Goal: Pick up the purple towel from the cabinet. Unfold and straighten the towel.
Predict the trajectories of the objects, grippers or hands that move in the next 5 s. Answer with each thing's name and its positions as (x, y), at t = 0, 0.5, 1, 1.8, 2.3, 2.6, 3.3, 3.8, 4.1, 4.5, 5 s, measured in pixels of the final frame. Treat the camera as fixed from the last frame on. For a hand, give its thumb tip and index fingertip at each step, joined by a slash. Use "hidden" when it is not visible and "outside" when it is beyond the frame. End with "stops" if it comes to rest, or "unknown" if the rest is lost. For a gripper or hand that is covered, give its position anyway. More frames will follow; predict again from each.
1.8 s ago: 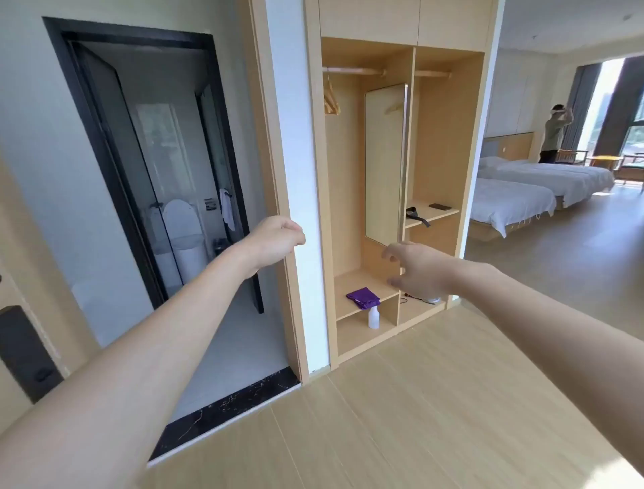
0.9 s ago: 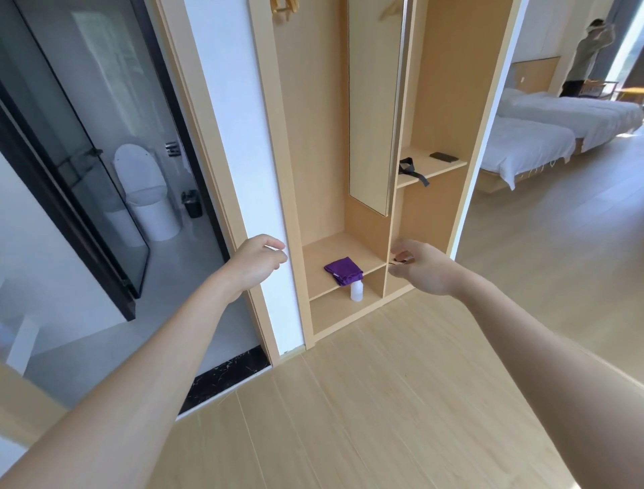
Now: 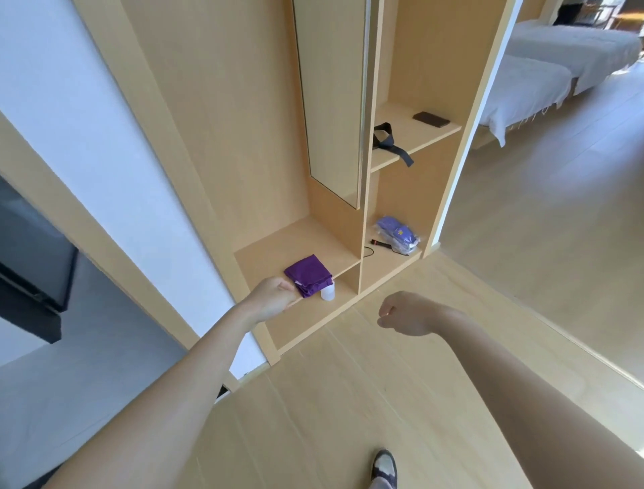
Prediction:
purple towel: (308, 274) (308, 274) (308, 274) (308, 274) (308, 274) (309, 271) (311, 231) (303, 194) (289, 170) (306, 140) (329, 130)
left hand: (293, 294)/(295, 291) (296, 286)/(291, 281) (294, 282)/(292, 284) (317, 260)/(319, 258) (307, 271)/(306, 267) (311, 283)/(310, 279) (305, 227)/(301, 222) (291, 193)/(292, 197) (281, 166)/(281, 166) (284, 154)/(288, 165) (323, 81)/(321, 87)
right hand: (380, 318)/(383, 318) (366, 267)/(363, 260) (356, 249)/(356, 251) (351, 241)/(349, 240) (318, 261)/(316, 264) (312, 280)/(311, 277) (310, 214)/(310, 214) (304, 171)/(303, 170) (294, 136)/(293, 136) (311, 83)/(310, 84) (350, 102)/(348, 99)

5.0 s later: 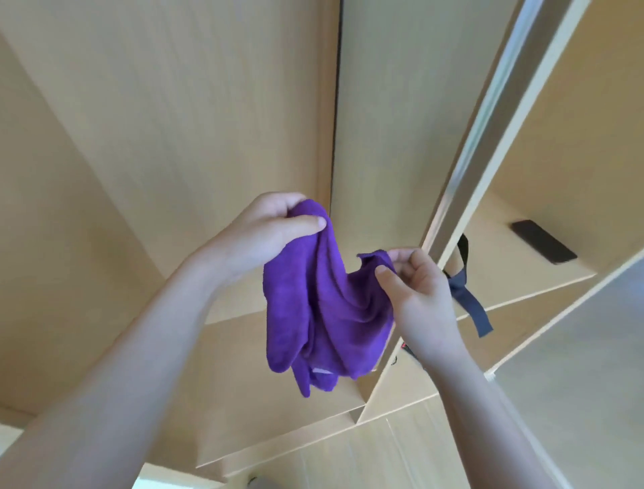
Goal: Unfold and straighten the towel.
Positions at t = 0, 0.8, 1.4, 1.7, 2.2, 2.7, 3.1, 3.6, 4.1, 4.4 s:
purple towel: (324, 308) (336, 287) (336, 255) (376, 259) (432, 265) (436, 274) (486, 299) (572, 349) outside (635, 344)
tall metal-framed mirror: (408, 131) (408, 131) (408, 131) (408, 131) (408, 131) (432, 105) (427, 125) (445, 128) (464, 132) (448, 130)
left hand: (325, 224)/(319, 235) (302, 230)/(296, 237) (404, 79)/(396, 110) (426, 53)/(413, 96) (374, 84)/(389, 85) (358, 89)/(372, 80) (342, 94)/(345, 78) unknown
right hand: (382, 268)/(379, 262) (349, 170)/(350, 183) (381, 160)/(355, 132) (370, 136)/(403, 50) (479, 80)/(540, 34) (511, 78)/(523, 109) (575, 97)/(603, 135) unknown

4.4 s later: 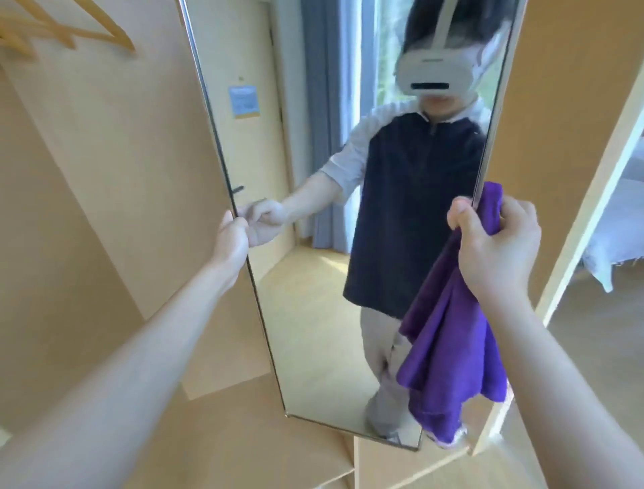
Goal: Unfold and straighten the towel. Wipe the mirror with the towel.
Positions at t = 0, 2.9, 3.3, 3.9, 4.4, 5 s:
purple towel: (455, 338) (351, 180) (357, 104) (271, 90) (286, 76) (328, 70)
tall metal-framed mirror: (352, 212) hidden (337, 113) (343, 97) (327, 107) (343, 68)
right hand: (462, 200)/(463, 226) (315, 85)/(291, 31) outside outside outside outside

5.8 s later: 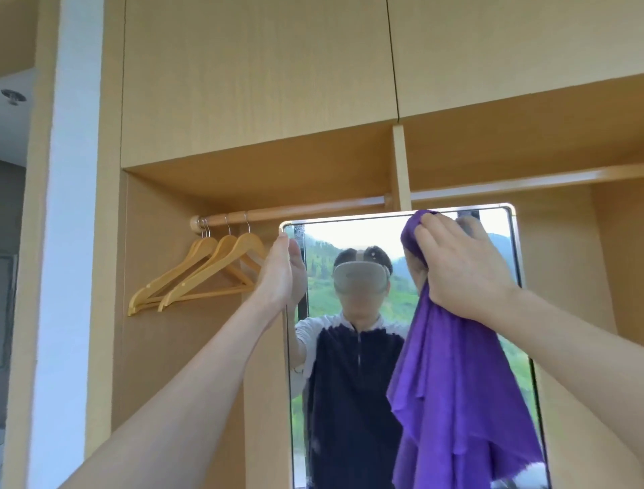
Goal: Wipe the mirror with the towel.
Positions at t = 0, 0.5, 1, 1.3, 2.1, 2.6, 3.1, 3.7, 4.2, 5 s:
purple towel: (458, 373) (459, 380) (426, 363) (513, 368) (529, 388) (524, 404) (526, 367) outside (518, 412) (528, 473)
tall metal-framed mirror: (411, 363) (405, 356) (409, 355) (403, 363) (413, 371) (407, 347) (423, 362) (428, 385) (420, 373) (399, 376)
left hand: (287, 237)/(298, 247) (319, 259)/(302, 261) (321, 254)/(302, 261) (316, 255)/(302, 261) (405, 237)/(400, 187) (425, 246)/(411, 214) (426, 245)/(413, 206) (424, 246)/(407, 210) (423, 244)/(406, 210) (455, 306)/(464, 258)
right hand: (438, 265)/(431, 247) (392, 277)/(373, 256) (423, 257)/(409, 243) (470, 263)/(467, 242) (508, 276)/(509, 258) (503, 333)/(495, 314) (508, 256)/(502, 236) (510, 403)/(514, 388) (499, 303)/(501, 281) (523, 362)/(514, 339)

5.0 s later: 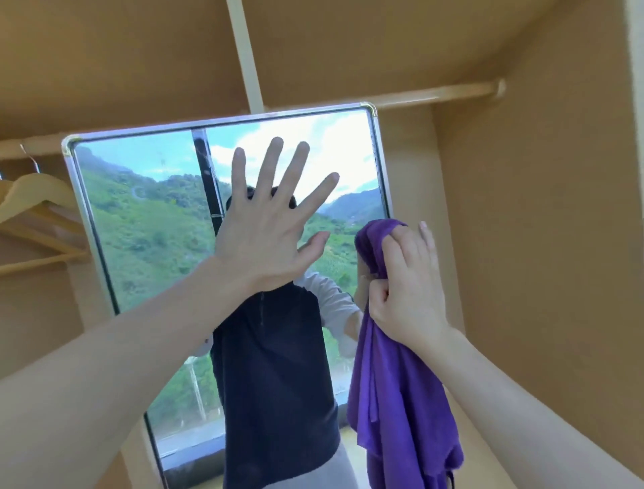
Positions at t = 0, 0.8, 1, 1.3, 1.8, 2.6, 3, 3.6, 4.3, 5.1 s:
purple towel: (401, 373) (404, 435) (404, 472) outside outside outside outside (376, 343) (364, 293) (384, 272)
tall metal-framed mirror: (257, 318) (256, 343) (264, 362) (264, 362) (264, 362) (264, 362) (264, 362) (264, 362) (221, 290) (227, 284)
left hand: (324, 226)/(329, 169) (326, 231)/(328, 174) (326, 238)/(329, 182) (338, 355)/(355, 300) (342, 353)/(358, 299) (344, 357)/(360, 301) (344, 358)/(360, 301) (255, 240)/(261, 191) (223, 135)/(208, 128) (213, 142)/(196, 133)
right hand: (392, 271)/(383, 251) (376, 319)/(374, 294) (386, 390)/(379, 356) (408, 419)/(398, 394) (406, 459)/(395, 427) outside/(405, 474) (396, 477)/(406, 453) (316, 233)/(327, 201) (285, 235)/(264, 188) (318, 192)/(322, 139)

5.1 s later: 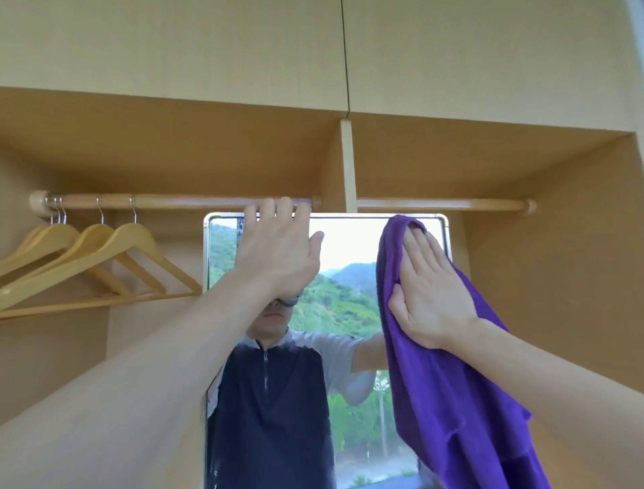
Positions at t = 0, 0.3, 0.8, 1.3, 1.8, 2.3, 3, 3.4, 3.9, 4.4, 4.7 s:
purple towel: (453, 368) (421, 389) (387, 392) (378, 462) (372, 398) (349, 380) (326, 371) (304, 352) (279, 345) (269, 354) (242, 348)
tall metal-framed mirror: (332, 363) (334, 367) (336, 379) (341, 397) (345, 377) (367, 358) (367, 346) (360, 339) (354, 342) (351, 346) (351, 349)
left hand: (315, 230)/(297, 219) (302, 226)/(303, 210) (297, 228)/(308, 209) (293, 230)/(303, 220) (300, 229)/(305, 224) (371, 336)/(361, 271) (351, 300)/(346, 247) (341, 288)/(317, 243) (325, 251)/(311, 210) (266, 235)/(248, 213) (296, 241)/(285, 215)
right hand: (394, 283)/(398, 237) (355, 313)/(346, 263) (351, 300)/(346, 252) (338, 393)/(322, 335) (331, 321)/(323, 272) (367, 250)/(324, 252) (354, 178)/(371, 171) (348, 186)/(360, 202) (345, 188)/(360, 210) (346, 189)/(361, 213) (345, 184)/(358, 204)

